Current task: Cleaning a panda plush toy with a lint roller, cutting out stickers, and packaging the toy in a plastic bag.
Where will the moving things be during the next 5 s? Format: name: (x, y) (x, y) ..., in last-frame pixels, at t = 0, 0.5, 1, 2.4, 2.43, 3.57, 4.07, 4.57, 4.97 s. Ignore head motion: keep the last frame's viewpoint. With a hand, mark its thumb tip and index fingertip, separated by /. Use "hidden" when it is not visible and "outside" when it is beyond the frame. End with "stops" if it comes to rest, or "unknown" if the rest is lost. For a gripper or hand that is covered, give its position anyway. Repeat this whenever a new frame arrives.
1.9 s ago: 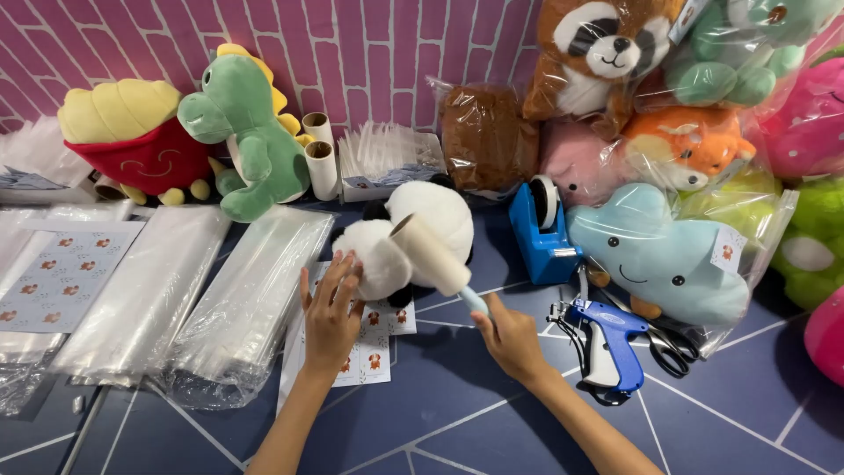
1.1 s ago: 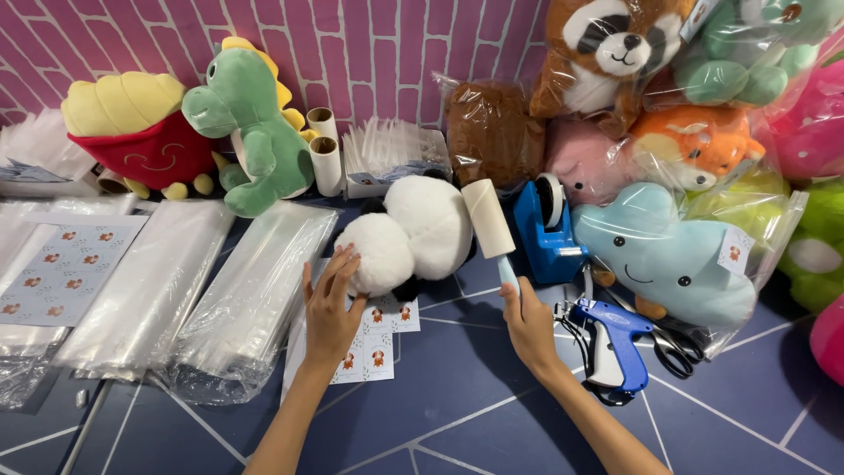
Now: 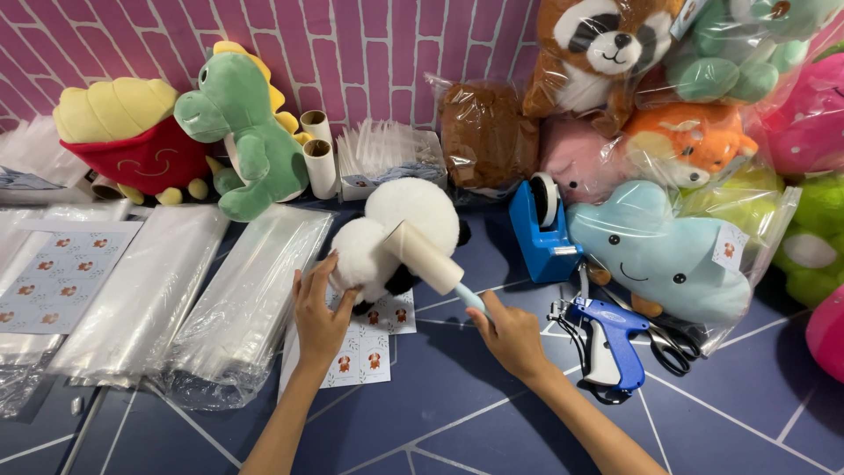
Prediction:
black and white panda plush: (394, 237) (395, 236) (395, 234) (409, 249) (410, 249) (397, 234) stops
lint roller with light blue handle: (438, 269) (442, 267) (443, 264) (496, 236) (499, 235) (487, 240) stops
left hand: (357, 288)/(340, 260) (360, 288)/(341, 261) (361, 287)/(343, 261) (358, 294)/(358, 275) (357, 294)/(358, 274) outside unknown
right hand: (469, 312)/(482, 307) (472, 312)/(484, 298) (472, 305)/(486, 302) (508, 280)/(505, 298) (509, 280)/(506, 298) (494, 284)/(502, 303) stops

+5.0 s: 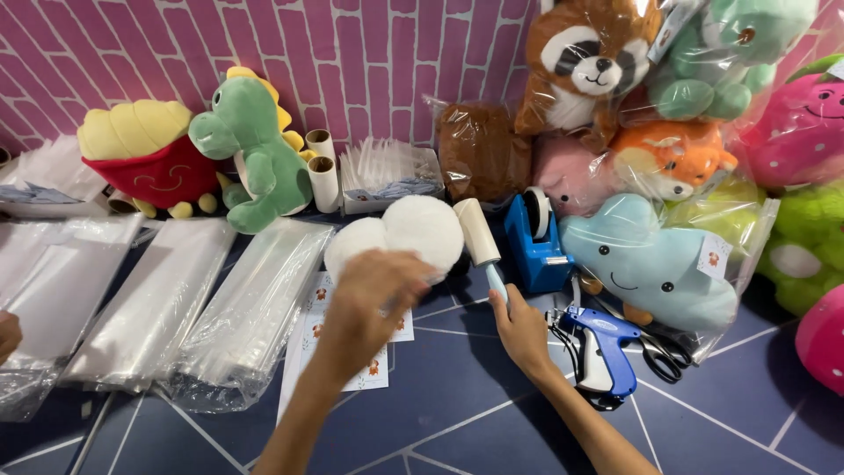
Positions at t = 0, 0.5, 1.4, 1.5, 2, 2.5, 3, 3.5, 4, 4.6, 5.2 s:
black and white panda plush: (400, 237) (397, 247) (409, 253) (412, 255) (408, 254) (401, 248) stops
lint roller with light blue handle: (484, 251) (479, 251) (486, 251) (494, 248) (479, 254) (476, 253) (493, 248) (517, 246) (505, 265) stops
left hand: (419, 288)/(426, 277) (377, 284)/(314, 233) (377, 296)/(347, 257) (376, 298)/(349, 256) (375, 301)/(350, 257) (375, 298)/(341, 261) (372, 293)/(339, 268) stops
right hand: (493, 293)/(499, 306) (491, 297)/(493, 305) (494, 293)/(496, 307) (500, 288)/(499, 305) (486, 302)/(494, 299) (486, 301)/(494, 299) (499, 289)/(499, 300) (526, 290)/(528, 297) (518, 302)/(522, 283) (517, 295)/(522, 284) (470, 324)/(466, 302)

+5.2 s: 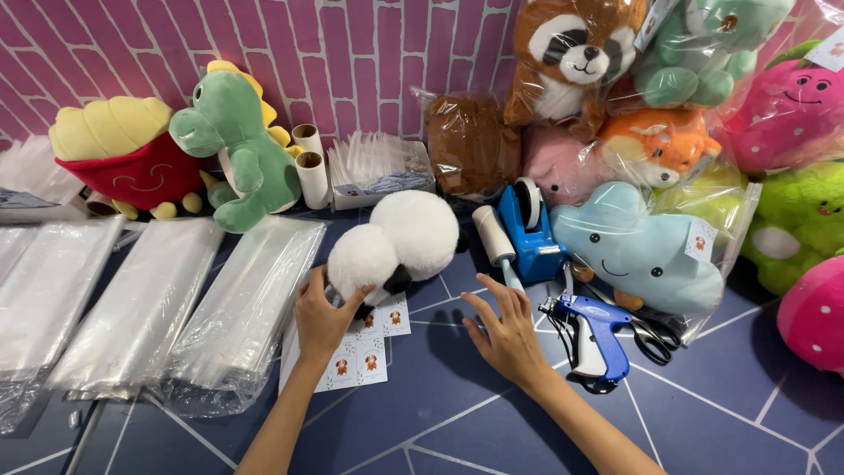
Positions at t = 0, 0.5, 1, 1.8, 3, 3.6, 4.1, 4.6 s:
black and white panda plush: (394, 248) (391, 242) (420, 252) (421, 186) (446, 163) stops
puppy sticker sheet with cut corner: (353, 343) (353, 343) (353, 343) (339, 327) (364, 355) (388, 349) (445, 252) (439, 244)
left hand: (371, 286)/(332, 270) (344, 270)/(350, 273) (379, 284)/(398, 292) (377, 302)/(371, 286) (390, 328)/(347, 288) (397, 308)/(365, 286) (368, 283)/(340, 261) (423, 313)/(429, 308)
right hand: (467, 316)/(463, 295) (460, 310)/(462, 281) (426, 270)/(460, 233) (424, 205)/(468, 177) (444, 317)/(442, 276) (443, 321)/(441, 304) (500, 276)/(496, 280) (492, 272)/(490, 269)

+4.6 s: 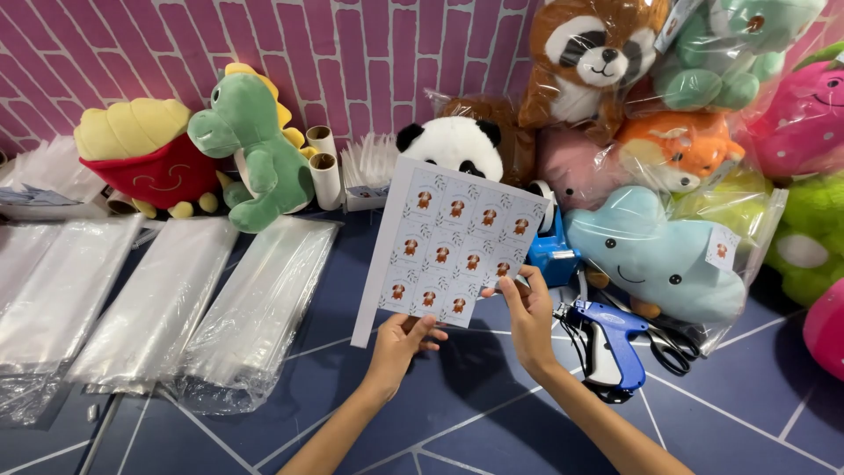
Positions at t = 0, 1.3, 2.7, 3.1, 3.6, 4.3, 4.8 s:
puppy sticker sheet with cut corner: (451, 248) (439, 258) (351, 231) (351, 223) (382, 247) stops
black-handled scissors: (665, 347) (674, 345) (458, 380) (426, 370) (421, 349) stops
left hand: (433, 318)/(440, 312) (429, 316)/(439, 332) (378, 297)/(384, 295) (378, 300)/(378, 333) (400, 311)/(398, 343) (400, 312)/(395, 349) (400, 314)/(408, 340)
right hand: (504, 278)/(503, 274) (682, 365)/(687, 346) (467, 426)/(465, 398) (422, 414)/(416, 374) (411, 384)/(395, 327) (406, 380)/(398, 344) (409, 379)/(391, 327)

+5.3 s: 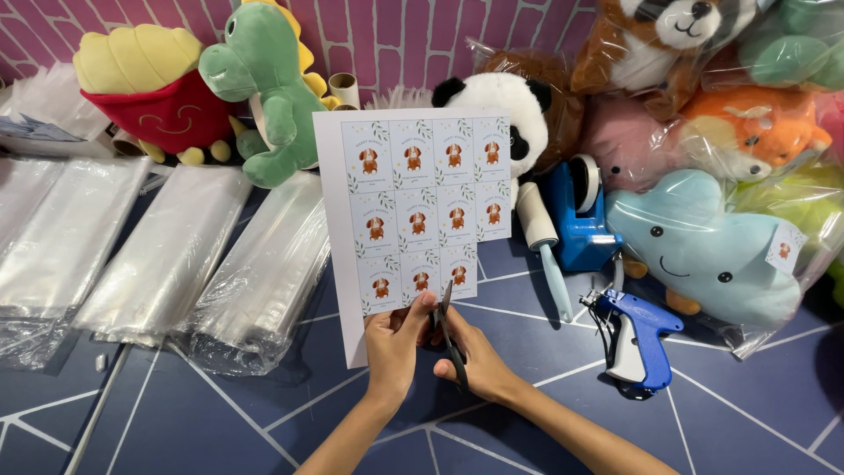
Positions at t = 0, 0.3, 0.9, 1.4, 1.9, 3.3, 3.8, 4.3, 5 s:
right hand: (438, 368)/(415, 311) (439, 367)/(417, 309) (436, 367)/(424, 330) (437, 366)/(424, 329) (437, 366)/(418, 319) (440, 368)/(421, 321) (439, 368)/(423, 328) (435, 367)/(425, 333) (433, 365)/(433, 345)

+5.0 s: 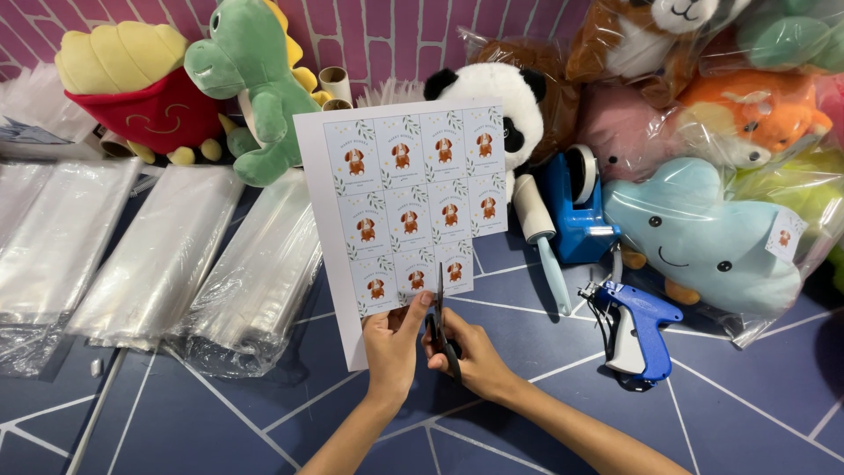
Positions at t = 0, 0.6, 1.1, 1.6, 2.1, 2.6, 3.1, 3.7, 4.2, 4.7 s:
left hand: (426, 294)/(422, 326) (425, 292)/(402, 335) (425, 291)/(398, 336) (426, 291)/(400, 337) (426, 290)/(401, 336) (425, 290)/(410, 329) (425, 290)/(414, 324) (425, 290)/(396, 336) (424, 290)/(396, 336) (424, 291)/(425, 319)
right hand: (429, 364)/(430, 342) (426, 357)/(432, 344) (427, 355)/(432, 346) (429, 355)/(434, 349) (428, 353)/(436, 351) stops

